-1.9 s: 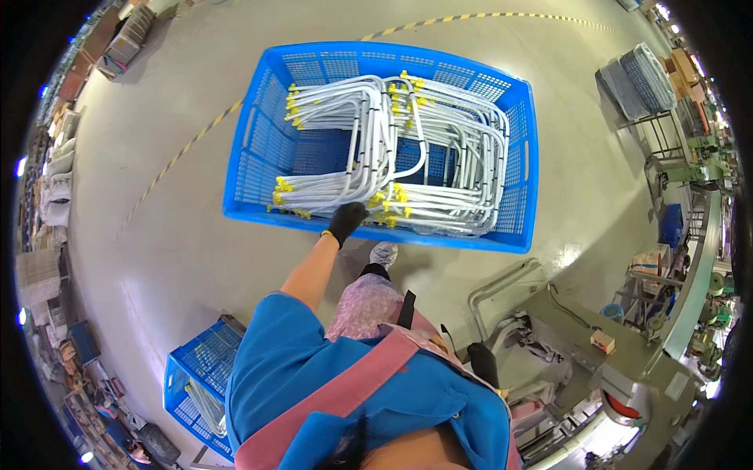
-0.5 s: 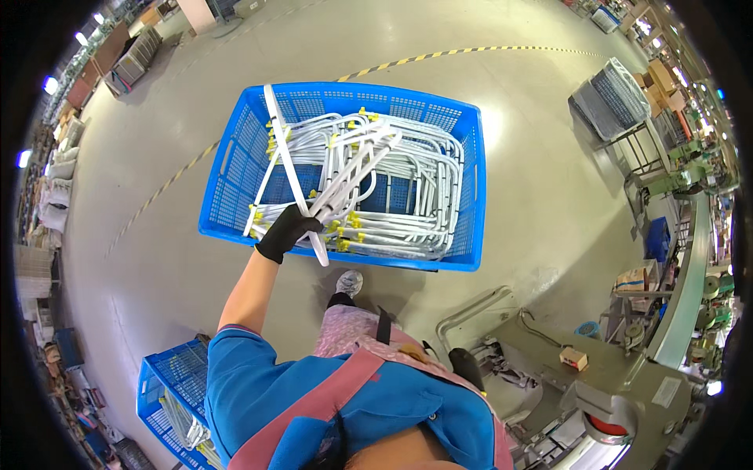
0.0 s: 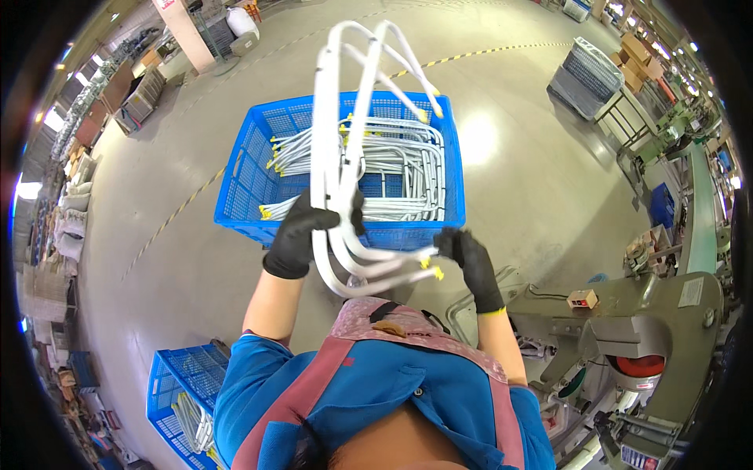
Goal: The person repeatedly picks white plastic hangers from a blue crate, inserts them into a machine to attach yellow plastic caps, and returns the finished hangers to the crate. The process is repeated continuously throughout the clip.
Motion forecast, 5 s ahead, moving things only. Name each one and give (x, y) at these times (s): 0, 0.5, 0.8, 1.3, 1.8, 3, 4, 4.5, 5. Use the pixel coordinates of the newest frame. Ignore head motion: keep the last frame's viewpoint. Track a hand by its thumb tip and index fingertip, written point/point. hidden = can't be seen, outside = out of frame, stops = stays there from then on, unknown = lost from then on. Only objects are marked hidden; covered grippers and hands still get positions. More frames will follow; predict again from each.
bunch of white U-shaped tube hangers with yellow caps: (339, 164) (421, 310) (372, 373) (349, 386) (426, 404) (496, 431) (483, 425) stops
left hand: (333, 224)/(355, 189) (371, 376)/(398, 340) (310, 432)/(334, 393) (293, 392)/(320, 383) (386, 445)/(399, 425) (443, 453)/(441, 439) (437, 449)/(435, 435) (439, 454)/(437, 440) (440, 458)/(440, 443)
right hand: (468, 233)/(444, 232) (522, 254)/(480, 224) (505, 306)/(439, 278) (331, 408)/(314, 408) (413, 443)/(409, 433) (575, 396)/(578, 388) (559, 392)/(560, 380) (562, 393)/(560, 391) (560, 391)/(565, 379)

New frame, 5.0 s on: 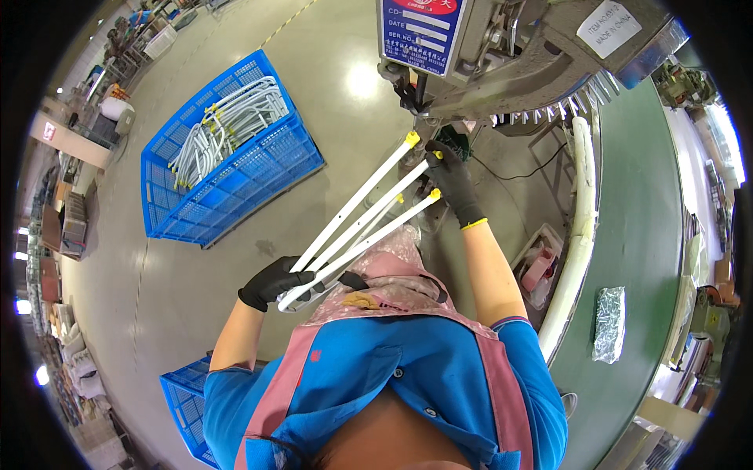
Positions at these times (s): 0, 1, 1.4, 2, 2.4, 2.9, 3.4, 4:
bunch of white U-shaped tube hangers with yellow caps: (356, 226) (344, 218) (346, 220) (352, 222) (353, 229) (344, 214) (344, 221) (334, 226)
left hand: (313, 276)/(321, 269) (307, 275)/(313, 270) (310, 284)/(316, 279) (314, 297)/(322, 287) (320, 297)/(327, 282) (317, 297)/(322, 278) (323, 298)/(327, 275) (305, 292)/(311, 281)
right hand: (429, 157)/(429, 146) (410, 131)/(413, 124) (406, 131)/(407, 127) (414, 173)/(416, 170) (420, 158)/(421, 155) (414, 131)/(415, 121) (397, 128)/(400, 127) (403, 144)/(408, 146)

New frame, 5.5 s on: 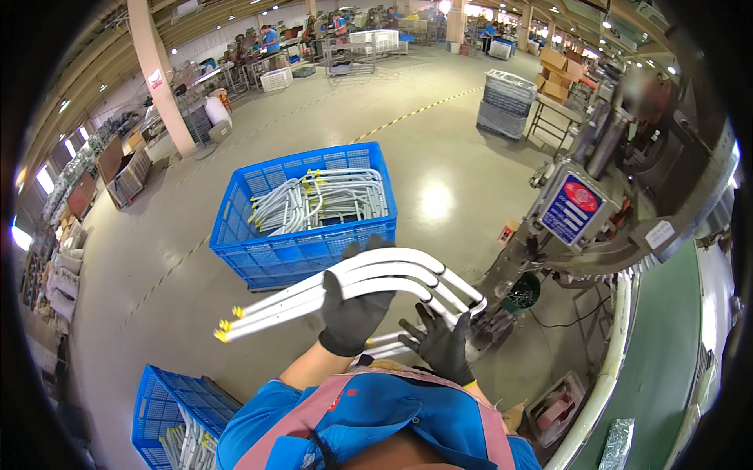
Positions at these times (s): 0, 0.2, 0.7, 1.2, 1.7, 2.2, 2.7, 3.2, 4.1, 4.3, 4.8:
bunch of white U-shaped tube hangers with yellow caps: (382, 276) (355, 281) (335, 299) (403, 314) (419, 338) (439, 329) (441, 322) (444, 321) (442, 330) stops
left hand: (319, 274)/(358, 241) (261, 280)/(297, 249) (302, 338)/(312, 339) (361, 344)/(370, 337) (366, 360)/(374, 355) (386, 350)/(389, 345) (386, 342)/(388, 342) (385, 342)/(385, 341) (387, 354)/(390, 353) stops
right hand: (471, 313)/(425, 303) (479, 292)/(448, 278) (369, 273)/(353, 270) (360, 361)/(349, 354) (509, 296)/(513, 285) (517, 271)/(520, 273) (515, 270)/(519, 274) (516, 268)/(520, 263) (513, 298)/(515, 294) stops

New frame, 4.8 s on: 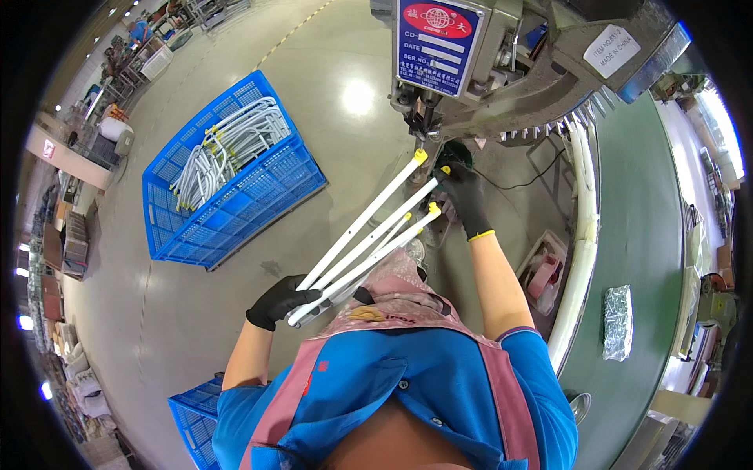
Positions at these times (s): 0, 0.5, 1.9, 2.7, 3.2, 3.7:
left hand: (319, 294)/(325, 288) (319, 299)/(326, 294) (323, 306)/(329, 299) (321, 315)/(326, 298) (328, 320)/(331, 306) (335, 328)/(335, 309)
right hand: (438, 173)/(443, 167) (438, 160)/(444, 152) (415, 152)/(420, 141) (424, 162)/(423, 164) (427, 182)/(431, 176) (430, 180)/(428, 174)

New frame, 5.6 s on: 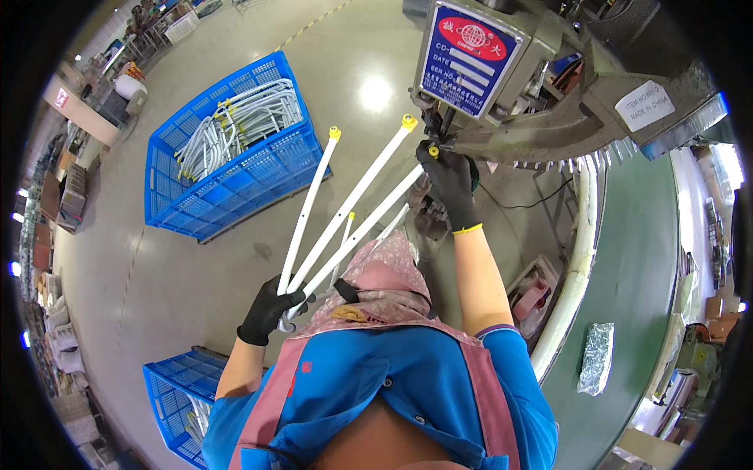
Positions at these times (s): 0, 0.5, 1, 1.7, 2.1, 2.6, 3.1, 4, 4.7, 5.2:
bunch of white U-shaped tube hangers with yellow caps: (345, 217) (334, 222) (343, 224) (326, 212) (244, 228) (225, 350) outside (208, 427) (208, 427) hidden
bunch of white U-shaped tube hangers with yellow caps: hidden hidden hidden hidden hidden hidden hidden hidden (181, 154) (188, 131)
left hand: (302, 296)/(304, 286) (293, 291)/(297, 283) (300, 292)/(305, 282) (290, 309)/(290, 281) (245, 305)/(231, 272) (154, 439)/(140, 403) outside (244, 452)/(248, 449) (217, 265)/(220, 260) (221, 173)/(222, 174)
right hand: (420, 157)/(424, 151) (421, 154)/(420, 156) (425, 179)/(428, 173) (400, 231)/(399, 231) (348, 265)/(340, 260) (267, 412)/(255, 413) (269, 456)/(263, 455) (263, 383)/(260, 370) (298, 238)/(306, 230) (280, 210)/(289, 208)

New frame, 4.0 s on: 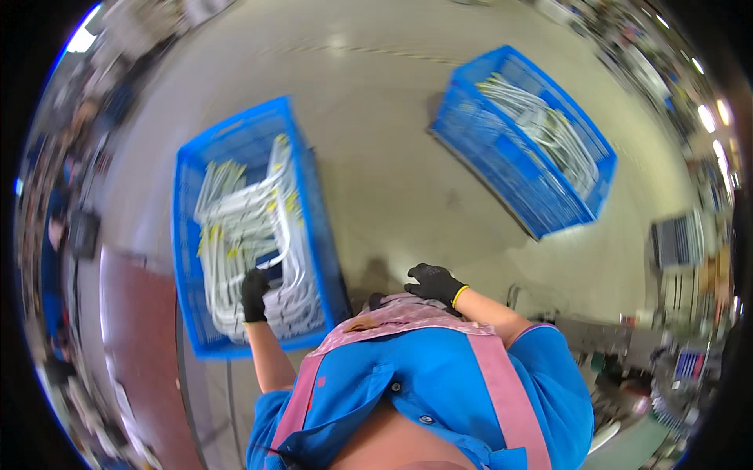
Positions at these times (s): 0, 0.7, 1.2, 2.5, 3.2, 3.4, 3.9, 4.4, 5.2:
bunch of white U-shaped tube hangers with yellow caps: hidden (555, 116) (556, 105) (609, 63) (661, 178) (656, 197) (638, 232) (636, 274) (628, 359)
left hand: (262, 273)/(267, 274) (490, 191)/(488, 189) (523, 144)/(520, 144) (590, 93)/(588, 91) (601, 182)/(600, 184) (552, 198)/(555, 199) (554, 211)/(550, 226) (549, 270)/(549, 269) (562, 332)/(560, 323)
right hand: (406, 287)/(411, 274) (535, 264)/(537, 265) (546, 236)/(545, 241) (571, 198)/(567, 201) (657, 193)/(644, 176) (661, 220)/(647, 193) (556, 221)/(546, 216) (557, 296)/(556, 283) (626, 355)/(626, 353)

